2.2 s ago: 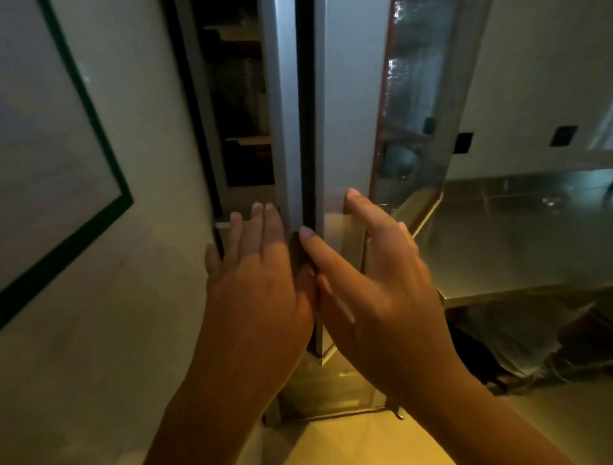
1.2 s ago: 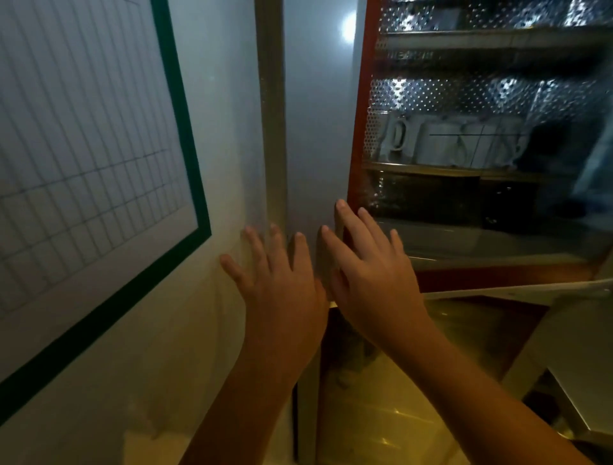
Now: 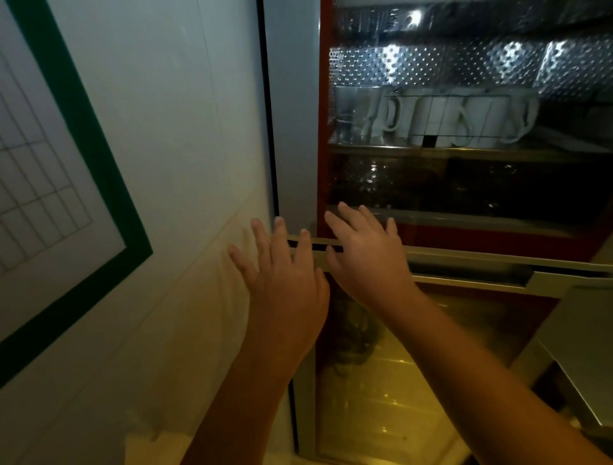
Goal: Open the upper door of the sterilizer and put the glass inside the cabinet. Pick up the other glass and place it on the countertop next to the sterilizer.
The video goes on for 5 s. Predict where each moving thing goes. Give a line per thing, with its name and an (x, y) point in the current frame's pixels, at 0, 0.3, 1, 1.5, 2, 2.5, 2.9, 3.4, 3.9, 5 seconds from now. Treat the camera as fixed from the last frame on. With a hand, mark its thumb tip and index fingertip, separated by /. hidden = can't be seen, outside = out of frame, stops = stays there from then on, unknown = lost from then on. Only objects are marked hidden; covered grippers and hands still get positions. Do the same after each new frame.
red-trimmed upper sterilizer door with glass window: (460, 96) (484, 112) stops
left hand: (308, 272)/(294, 243) (408, 304)/(392, 253) outside outside outside outside outside outside outside outside
right hand: (323, 241)/(324, 201) (405, 301)/(403, 255) outside outside outside outside outside outside outside outside

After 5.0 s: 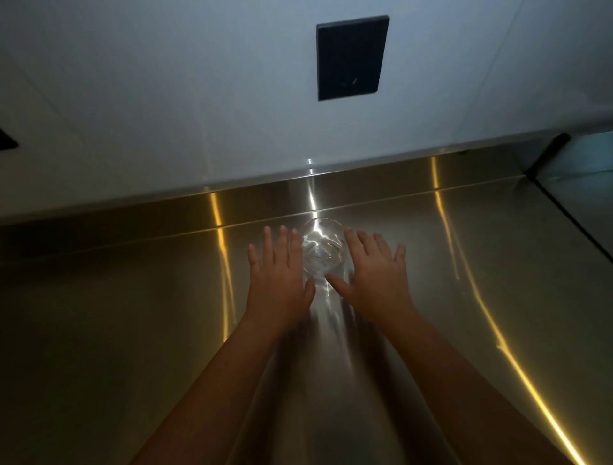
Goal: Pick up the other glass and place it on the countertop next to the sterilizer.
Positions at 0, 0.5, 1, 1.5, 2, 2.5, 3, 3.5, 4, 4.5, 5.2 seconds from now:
clear rounded drinking glass: (323, 247) (323, 247) (320, 244) (326, 254) (321, 290) (242, 458) outside hidden hidden outside outside
left hand: (316, 267)/(293, 221) (311, 277)/(289, 240) (304, 261)/(294, 219) (270, 264)/(300, 268) (245, 306)/(303, 302) outside/(237, 416) outside unknown
right hand: (327, 275)/(350, 229) (307, 267)/(336, 207) (302, 267)/(331, 217) (305, 280)/(338, 220) (302, 329)/(333, 248) outside/(240, 388) unknown

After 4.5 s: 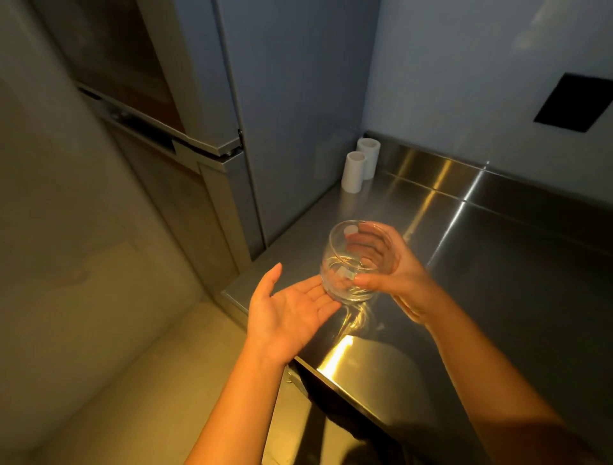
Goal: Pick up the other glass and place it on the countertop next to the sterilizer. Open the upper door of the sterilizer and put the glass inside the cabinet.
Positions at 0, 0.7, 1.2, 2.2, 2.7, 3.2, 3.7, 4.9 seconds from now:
clear rounded drinking glass: (356, 261) (268, 256) (271, 251) (282, 250) stops
left hand: (291, 261)/(345, 278) (226, 243)/(264, 270) (221, 240)/(253, 266) (226, 239)/(257, 259) (244, 227)/(249, 217) (225, 243)/(226, 209) (92, 244)/(92, 208) (48, 163)/(53, 135)
right hand: (352, 283)/(354, 229) (251, 268)/(277, 232) (252, 261)/(276, 231) (263, 262)/(289, 230) (267, 248)/(294, 218) (233, 249)/(243, 209) (105, 256)/(117, 213) (62, 170)/(77, 140)

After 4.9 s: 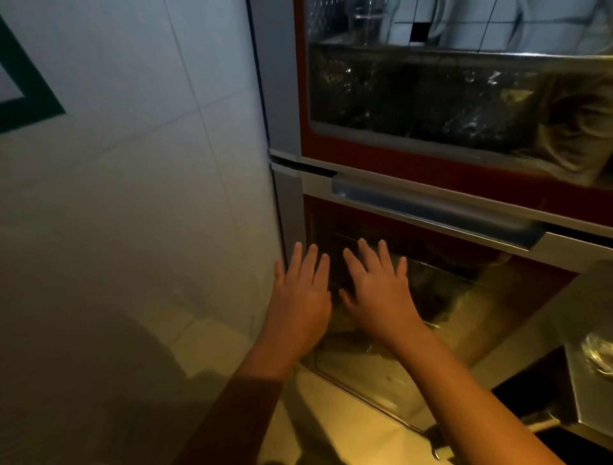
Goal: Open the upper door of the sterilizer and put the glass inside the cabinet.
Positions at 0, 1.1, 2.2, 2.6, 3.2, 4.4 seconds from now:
red-trimmed upper sterilizer door with glass window: (460, 77) (460, 77) (460, 77) (460, 77) outside outside
left hand: (330, 279)/(327, 238) (362, 209)/(373, 168) (340, 233)/(350, 199) (324, 264)/(332, 214) (243, 234)/(243, 192) (202, 246)/(157, 173)
right hand: (338, 283)/(345, 237) (360, 215)/(386, 169) (416, 179)/(404, 192) (422, 179)/(405, 190) (420, 173)/(406, 190) (386, 220)/(375, 230)

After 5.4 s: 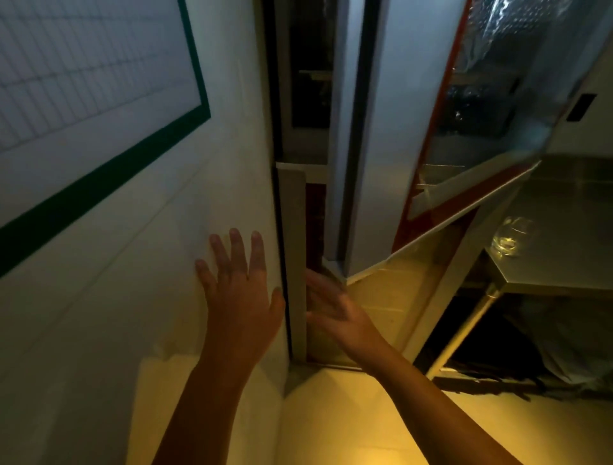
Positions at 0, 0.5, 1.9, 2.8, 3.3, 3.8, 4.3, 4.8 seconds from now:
red-trimmed upper sterilizer door with glass window: (465, 101) (498, 109) outside stops
left hand: (274, 297)/(247, 242) (279, 274)/(259, 220) (402, 285)/(393, 229) (457, 253)/(444, 209) (431, 223)/(425, 185) (431, 205)/(425, 171) (465, 185)/(461, 151) (474, 189)/(473, 154)
right hand: (299, 308)/(304, 268) (307, 264)/(289, 216) (420, 309)/(439, 252) (454, 280)/(478, 237) (430, 232)/(442, 191) (429, 227)/(435, 191) (464, 199)/(469, 176) (460, 215)/(473, 177)

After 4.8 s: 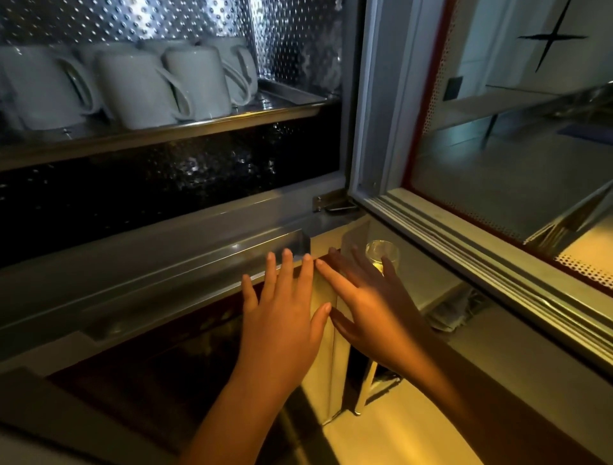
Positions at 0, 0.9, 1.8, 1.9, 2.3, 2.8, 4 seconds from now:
clear rounded drinking glass: (382, 257) (382, 257) (382, 257) (382, 257) (382, 257) (380, 259) (392, 294)
left hand: (329, 290)/(306, 237) (378, 308)/(363, 292) (393, 303)/(384, 288) (392, 302)/(383, 289) (388, 300)/(382, 286) (386, 307)/(381, 290) (378, 312)/(377, 284)
right hand: (326, 316)/(320, 259) (366, 323)/(374, 282) (384, 289)/(398, 262) (382, 284)/(399, 258) (378, 271)/(402, 249) (363, 263)/(393, 244) (368, 301)/(408, 275)

